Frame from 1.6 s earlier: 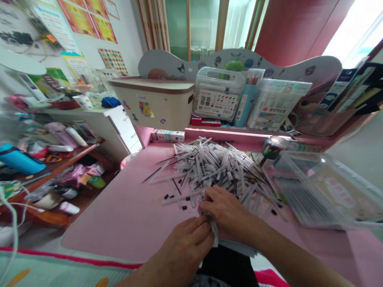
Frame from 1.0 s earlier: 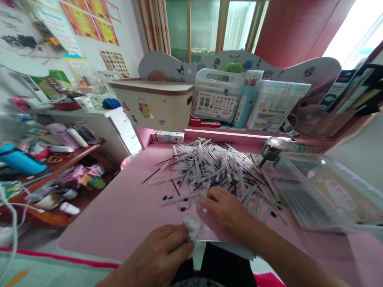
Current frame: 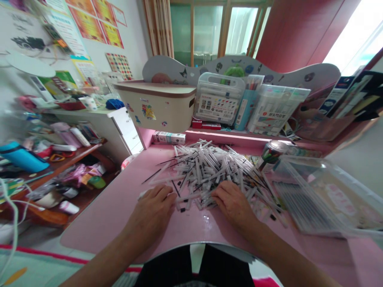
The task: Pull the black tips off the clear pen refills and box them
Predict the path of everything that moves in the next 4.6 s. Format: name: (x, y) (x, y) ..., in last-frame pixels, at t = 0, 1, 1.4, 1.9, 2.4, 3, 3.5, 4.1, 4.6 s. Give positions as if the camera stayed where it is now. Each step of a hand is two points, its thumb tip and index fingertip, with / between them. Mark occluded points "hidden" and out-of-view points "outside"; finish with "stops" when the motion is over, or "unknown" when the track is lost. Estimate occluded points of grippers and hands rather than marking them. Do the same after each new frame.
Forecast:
clear pen barrel: hidden hidden (212, 176) (211, 175) (211, 178) (219, 187) (210, 169) (215, 179) (216, 181)
left hand: (171, 203)/(176, 200) (199, 192)/(203, 193) (200, 180)/(205, 178) (196, 178)/(202, 176) (196, 179)/(202, 177) (203, 186)/(210, 185) (203, 181)/(203, 178) (201, 185)/(208, 182) (202, 186)/(209, 184)
right hand: (213, 194)/(212, 200) (232, 193)/(223, 196) (228, 192)/(224, 196) (237, 181)/(238, 178) (238, 190)/(236, 185) (242, 180)/(238, 181) (232, 186)/(232, 185) (232, 182)/(227, 179) (232, 182)/(230, 180)

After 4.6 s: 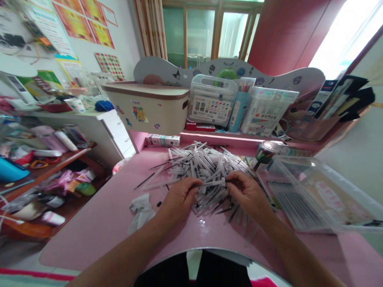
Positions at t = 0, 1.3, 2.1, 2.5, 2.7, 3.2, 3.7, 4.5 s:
clear pen barrel: (211, 183) (211, 186) (212, 187) (212, 186) (212, 186) (212, 187) (211, 189) (191, 167)
left hand: (197, 189)/(204, 187) (197, 190)/(204, 188) (197, 193)/(205, 190) (197, 192)/(205, 190) (197, 192)/(205, 189) (198, 192)/(204, 189) (197, 191)/(204, 190) (190, 180)/(191, 179)
right hand: (228, 184)/(226, 182) (226, 186)/(223, 187) (228, 185)/(225, 184) (228, 184)/(226, 186) (228, 182)/(227, 190) (227, 181)/(228, 192) (227, 180)/(228, 194) (199, 206)/(194, 199)

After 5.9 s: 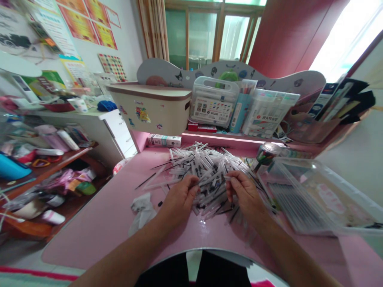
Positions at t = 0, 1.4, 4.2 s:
clear pen barrel: (204, 181) (197, 186) hidden
left hand: (198, 187)/(201, 186) (207, 189)/(203, 186) (196, 188)/(198, 188)
right hand: (229, 178)/(226, 178) (216, 189)/(218, 192) (316, 192)/(317, 186)

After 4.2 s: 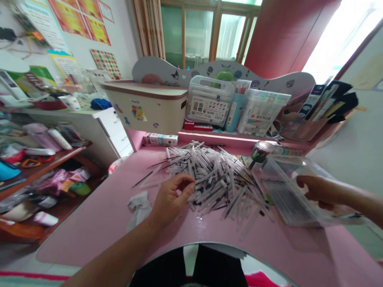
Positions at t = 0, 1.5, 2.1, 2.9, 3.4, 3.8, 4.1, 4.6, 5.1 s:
clear pen barrel: hidden hidden hidden (201, 177) (202, 177) (210, 183) (210, 177) (204, 177) (209, 178)
thin black pen refill: hidden hidden (236, 181) (229, 172) (225, 171) hidden hidden hidden hidden
left hand: (192, 185)/(194, 185) (209, 218)/(206, 215) (201, 207)/(204, 206) (190, 178)/(193, 177) (191, 178)/(193, 177) (198, 194)/(204, 190) (197, 192)/(202, 193) (196, 187)/(199, 186) (195, 188)/(201, 186)
right hand: (306, 187)/(306, 182) (221, 195)/(219, 196) (229, 169)/(229, 166) (239, 162)/(235, 168) (237, 163)/(236, 168) (225, 172)/(227, 175) (234, 168)/(225, 173) (225, 202)/(220, 204) (226, 182)/(226, 179)

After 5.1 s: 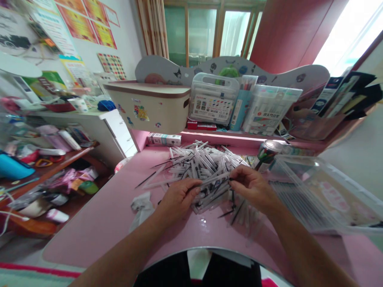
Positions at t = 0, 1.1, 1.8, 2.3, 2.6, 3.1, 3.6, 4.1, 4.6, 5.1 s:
clear pen barrel: (214, 179) (213, 180) (213, 181) (213, 182) (213, 182) (213, 182) (213, 183) (206, 179) (190, 171) (196, 182)
left hand: (199, 189)/(205, 187) (197, 189)/(203, 186) (197, 189)/(203, 187) (196, 188)/(202, 186) (196, 188)/(202, 186) (197, 188)/(202, 186) (197, 189)/(203, 187) (197, 187)/(201, 185) (199, 183)/(196, 179) (199, 179)/(194, 179)
right hand: (231, 184)/(232, 181) (231, 178)/(230, 176) (229, 179)/(229, 179) (230, 181)/(230, 179) (230, 177)/(228, 180) (230, 180)/(229, 180) (229, 177)/(231, 186) (231, 182)/(232, 185) (235, 198)/(231, 194) (221, 188)/(225, 186)

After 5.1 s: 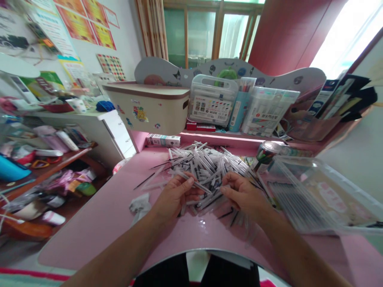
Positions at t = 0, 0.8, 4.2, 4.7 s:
left hand: (198, 180)/(193, 180) (194, 178)/(190, 177) (190, 178)/(189, 174) (176, 179)/(181, 177)
right hand: (220, 189)/(224, 187) (216, 187)/(220, 187) (271, 196)/(262, 183) (226, 188)/(216, 188)

